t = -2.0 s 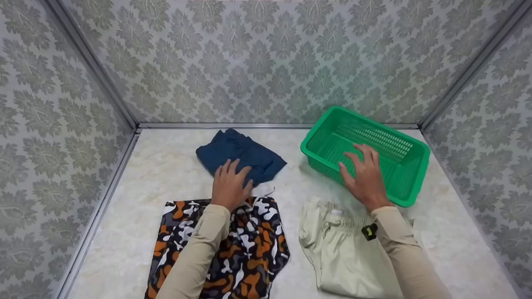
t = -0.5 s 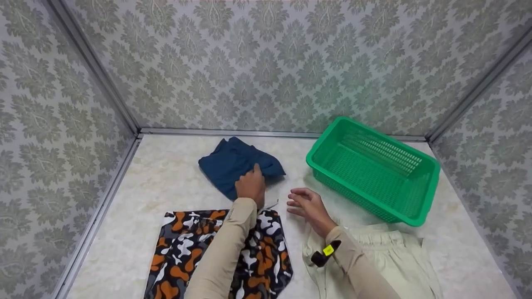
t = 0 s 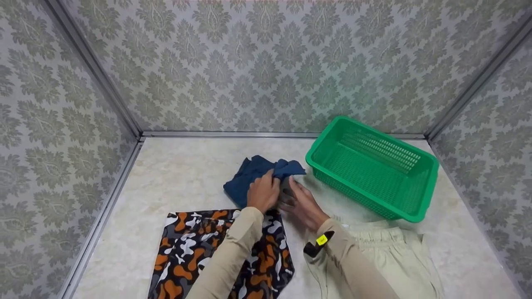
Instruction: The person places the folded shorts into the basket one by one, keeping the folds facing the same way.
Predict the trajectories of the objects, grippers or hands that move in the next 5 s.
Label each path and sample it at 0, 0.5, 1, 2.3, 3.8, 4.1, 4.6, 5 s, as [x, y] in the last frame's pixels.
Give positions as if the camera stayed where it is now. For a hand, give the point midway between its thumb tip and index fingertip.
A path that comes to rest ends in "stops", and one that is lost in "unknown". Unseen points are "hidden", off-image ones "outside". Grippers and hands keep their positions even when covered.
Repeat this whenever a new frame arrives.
dark blue shorts: [260, 179] [273, 190] [292, 197] [320, 193] [373, 170] [371, 174] [365, 170] [365, 169]
left hand: [271, 171] [291, 197] [261, 192] [291, 185] [347, 152] [342, 157] [342, 172] [340, 172]
right hand: [283, 177] [282, 190] [299, 184] [329, 171] [397, 166] [395, 168] [365, 175] [361, 183]

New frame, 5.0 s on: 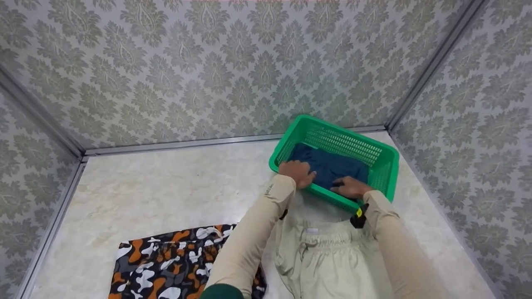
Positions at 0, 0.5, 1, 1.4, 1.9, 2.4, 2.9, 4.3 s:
dark blue shorts: [329, 169] [320, 201] stops
orange camouflage shorts: [179, 272] [179, 272] [179, 272] [185, 288] [194, 282] [205, 274] [219, 259] [258, 243]
left hand: [305, 174] [281, 174] [227, 265] [229, 278] [237, 265] [240, 256] [246, 243] [209, 238]
right hand: [327, 183] [323, 158] [281, 205] [254, 242] [245, 240] [234, 244] [242, 233] [284, 212]

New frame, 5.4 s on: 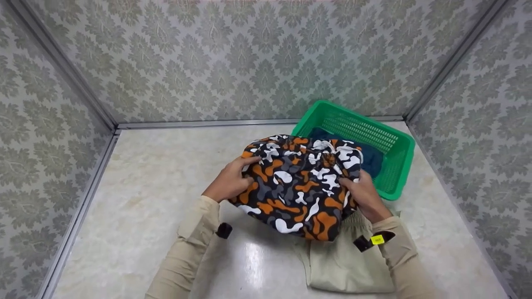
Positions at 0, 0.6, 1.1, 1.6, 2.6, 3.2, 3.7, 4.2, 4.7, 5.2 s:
orange camouflage shorts: [298, 185] [337, 153] [352, 146] [355, 149] [350, 146] [350, 152] stops
light beige shorts: [351, 252] [351, 252] [351, 252] [351, 252] [351, 252] [351, 252] [351, 252] [352, 244] [328, 240] [303, 237]
left hand: [253, 167] [294, 132] [313, 124] [321, 131] [321, 161] [322, 152] [281, 192] [272, 222] [264, 226] [255, 225]
right hand: [335, 171] [375, 142] [389, 137] [392, 149] [346, 166] [354, 153] [342, 202] [325, 225] [300, 222] [272, 222]

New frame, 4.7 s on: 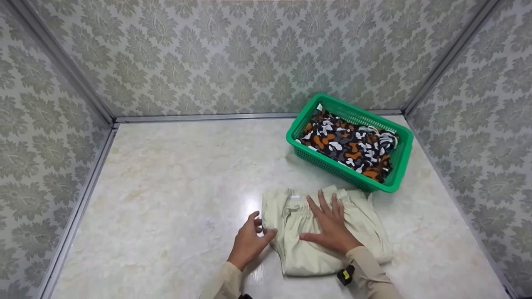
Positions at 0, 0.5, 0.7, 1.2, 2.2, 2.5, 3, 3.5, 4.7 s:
light beige shorts: [326, 231] [302, 229] [296, 229] [289, 230] [283, 230] [284, 231] [284, 231] [284, 221] [332, 148]
left hand: [263, 218] [254, 217] [252, 218] [245, 220] [244, 218] [240, 218] [246, 220] [244, 212] [291, 126]
right hand: [299, 214] [270, 214] [264, 215] [292, 187] [297, 200] [300, 195] [304, 194] [308, 187] [370, 126]

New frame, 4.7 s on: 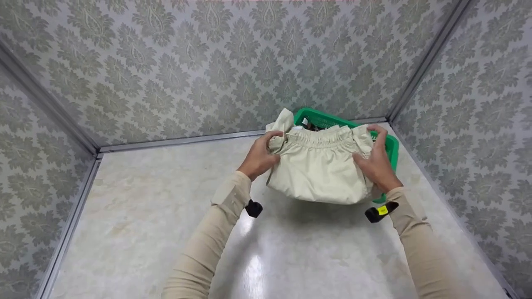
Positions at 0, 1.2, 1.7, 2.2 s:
light beige shorts: [320, 162] [337, 153] stops
left hand: [277, 144] [299, 132] [312, 159] [310, 162]
right hand: [354, 138] [360, 150] [357, 158] [329, 158]

